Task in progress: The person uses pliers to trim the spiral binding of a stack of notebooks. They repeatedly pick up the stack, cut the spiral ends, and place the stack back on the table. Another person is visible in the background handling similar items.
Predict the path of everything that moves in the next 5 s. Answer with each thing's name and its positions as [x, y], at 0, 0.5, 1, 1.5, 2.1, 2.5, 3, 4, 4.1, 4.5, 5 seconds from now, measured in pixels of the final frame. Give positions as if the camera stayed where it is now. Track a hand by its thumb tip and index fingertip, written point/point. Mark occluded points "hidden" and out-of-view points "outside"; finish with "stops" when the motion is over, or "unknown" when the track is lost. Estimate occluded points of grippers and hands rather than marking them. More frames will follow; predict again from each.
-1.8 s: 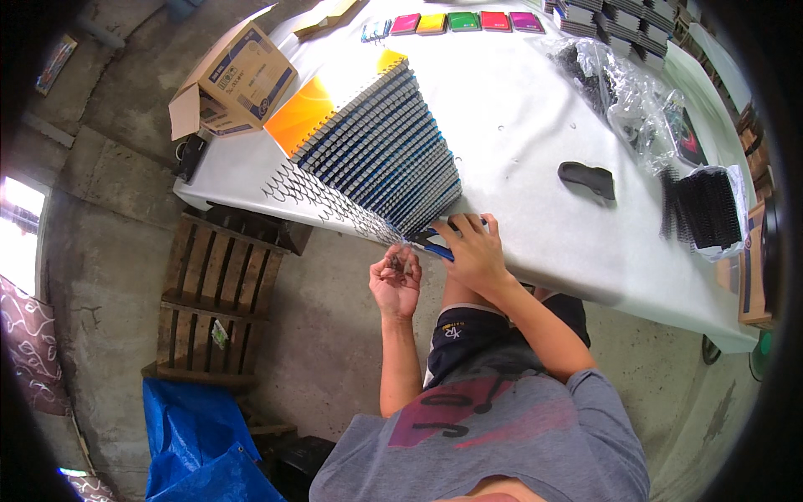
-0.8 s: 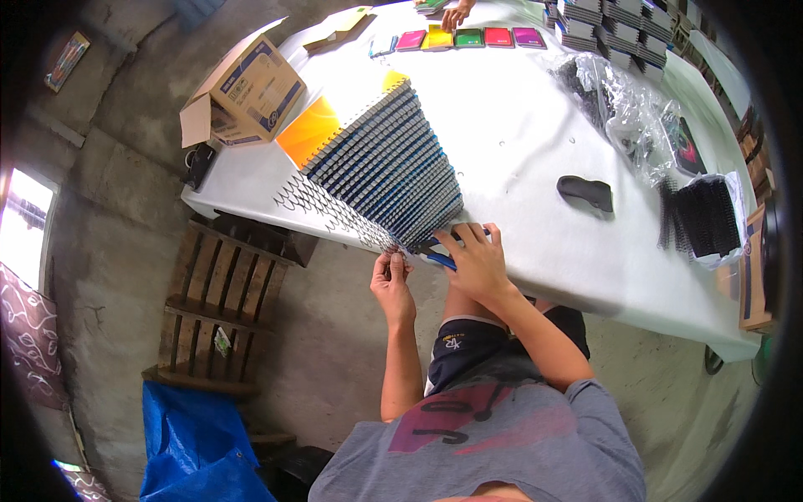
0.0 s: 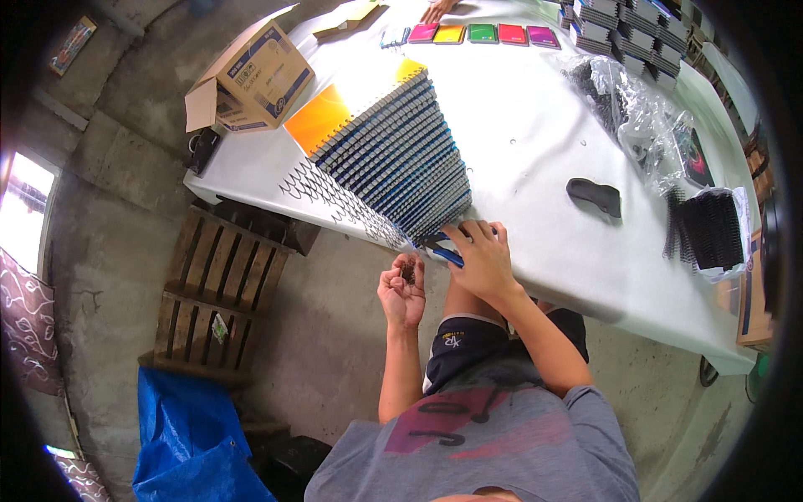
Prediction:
bunch of black spiral offcuts: [408, 274] [389, 252] [389, 253] [390, 253] [390, 252] [391, 254] [391, 258] [392, 262] [390, 261] stops
left hand: [391, 266]/[399, 257] [400, 239]/[400, 237] [397, 239]/[398, 237] [399, 241]/[400, 238] [398, 243]/[398, 238] [399, 243]/[398, 239] [400, 246]/[398, 241] [378, 249]/[383, 243] [377, 248]/[384, 238] [394, 240]/[395, 233] [397, 243]/[394, 232]

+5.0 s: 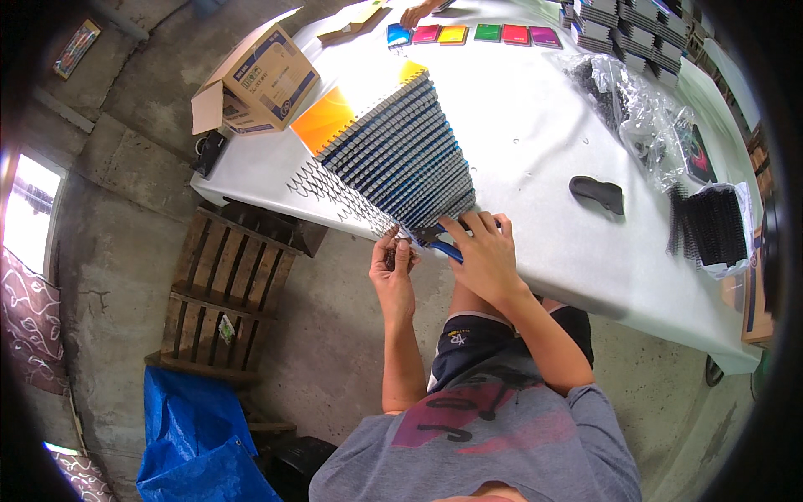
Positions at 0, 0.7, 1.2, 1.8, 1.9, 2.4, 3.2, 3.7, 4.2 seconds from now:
bunch of black spiral offcuts: [391, 256] [389, 252] [399, 254] [382, 249] [382, 248] [380, 253] [390, 259] [376, 241] [374, 245]
left hand: [402, 241]/[399, 230] [398, 237]/[400, 229] [388, 244]/[391, 233] [392, 232]/[394, 231] [392, 232]/[393, 230] [389, 235]/[387, 225] [374, 242]/[385, 236] [381, 227]/[383, 220] [386, 226]/[384, 218]
right hand: [453, 253]/[446, 219] [450, 249]/[436, 220] [450, 245]/[442, 212] [447, 249]/[435, 219] [447, 251]/[437, 220] [440, 244]/[434, 209] stops

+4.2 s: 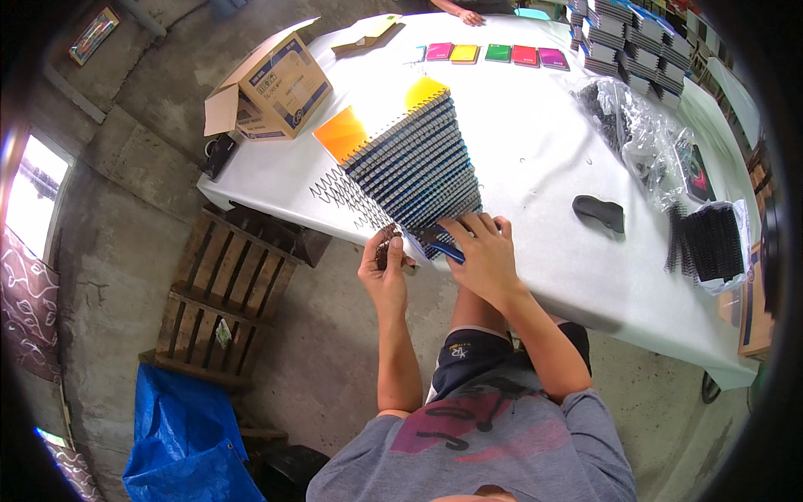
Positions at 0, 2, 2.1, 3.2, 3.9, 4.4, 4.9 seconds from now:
blue-handled cutting pliers: [440, 242] [436, 234] [434, 233] [432, 227] stops
bunch of black spiral offcuts: [383, 255] [372, 253] [372, 253] [367, 253] [371, 249] stops
left hand: [396, 237]/[393, 229] [388, 231]/[382, 223] [388, 231]/[382, 223] [376, 239]/[370, 221] [386, 230]/[378, 214] stops
right hand: [450, 257]/[443, 220] [447, 250]/[440, 212] [446, 249]/[440, 211] [442, 244]/[433, 203] [438, 243]/[429, 208] [441, 247]/[430, 210] [444, 242]/[430, 207]

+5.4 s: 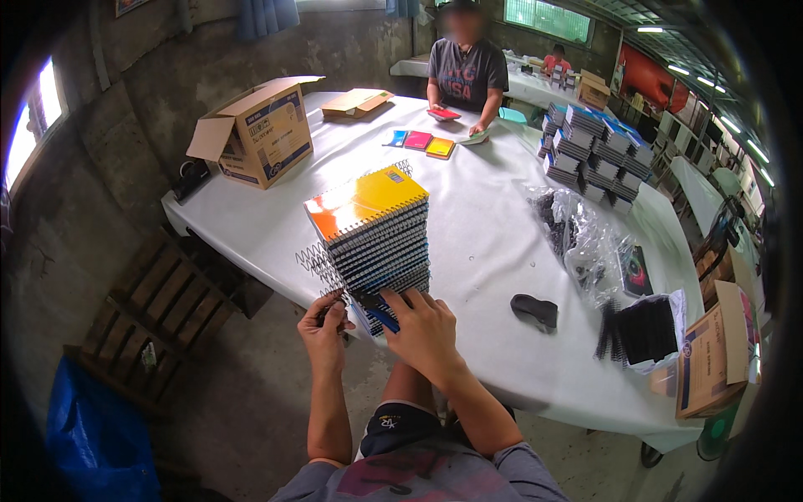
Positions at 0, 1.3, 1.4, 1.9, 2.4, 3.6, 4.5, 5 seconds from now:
blue-handled cutting pliers: [381, 311] [381, 309] [382, 310] [386, 306] [384, 305] [518, 368] [461, 342] [397, 307]
left hand: [337, 302]/[338, 293] [337, 296]/[340, 289] [338, 297]/[340, 290] [342, 295]/[345, 288] [332, 302]/[337, 295] [612, 246]/[593, 226] [352, 343]/[329, 313] [344, 281]/[343, 273]
right hand: [390, 323]/[386, 290] [390, 321]/[389, 292] [392, 322]/[390, 292] [405, 319]/[393, 289] [400, 319]/[389, 289] [514, 376]/[530, 354] [464, 358]/[466, 319] [401, 326]/[398, 286]

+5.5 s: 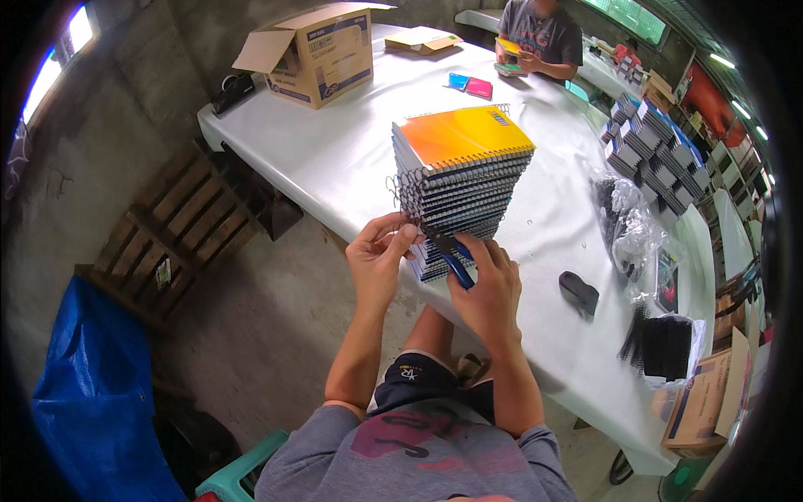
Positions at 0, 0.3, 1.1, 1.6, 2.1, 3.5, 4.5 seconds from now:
blue-handled cutting pliers: [452, 256] [448, 255] [452, 250] [451, 242] [454, 245] [453, 242] [450, 235]
left hand: [408, 225]/[406, 216] [404, 221]/[402, 213] [407, 226]/[403, 215] [415, 226]/[413, 214] [371, 228]/[387, 224] [407, 207]/[404, 207] [403, 210]/[406, 205]
right hand: [454, 274]/[461, 236] [453, 278]/[459, 242] [460, 270]/[460, 233] [453, 262]/[463, 221] [462, 263]/[465, 223] [462, 259]/[461, 219] [452, 257]/[462, 213]

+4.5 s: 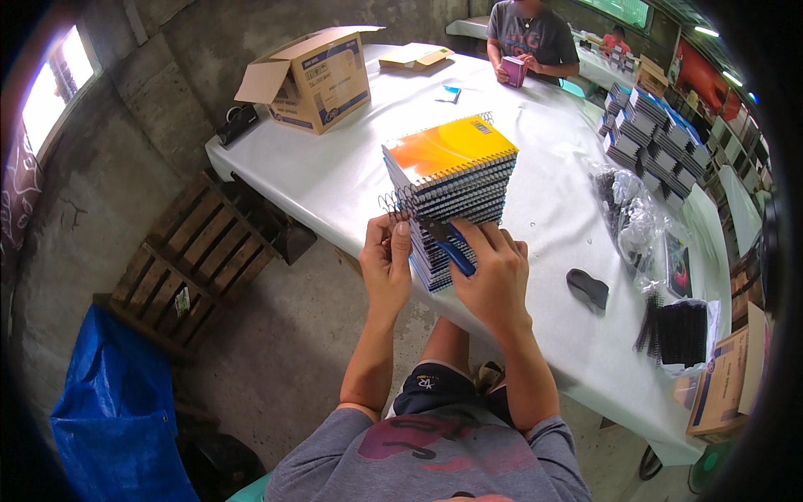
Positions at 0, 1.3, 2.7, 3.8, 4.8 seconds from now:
blue-handled cutting pliers: [449, 243] [451, 235] [446, 236] [451, 239] [471, 235]
left hand: [401, 224]/[405, 219] [380, 218]/[395, 204] [399, 216]/[397, 207] [389, 224]/[396, 216] [400, 208]/[391, 197]
right hand: [453, 264]/[458, 221] [457, 256]/[462, 212] [451, 257]/[456, 212] [459, 254]/[456, 213] [477, 258]/[480, 207]

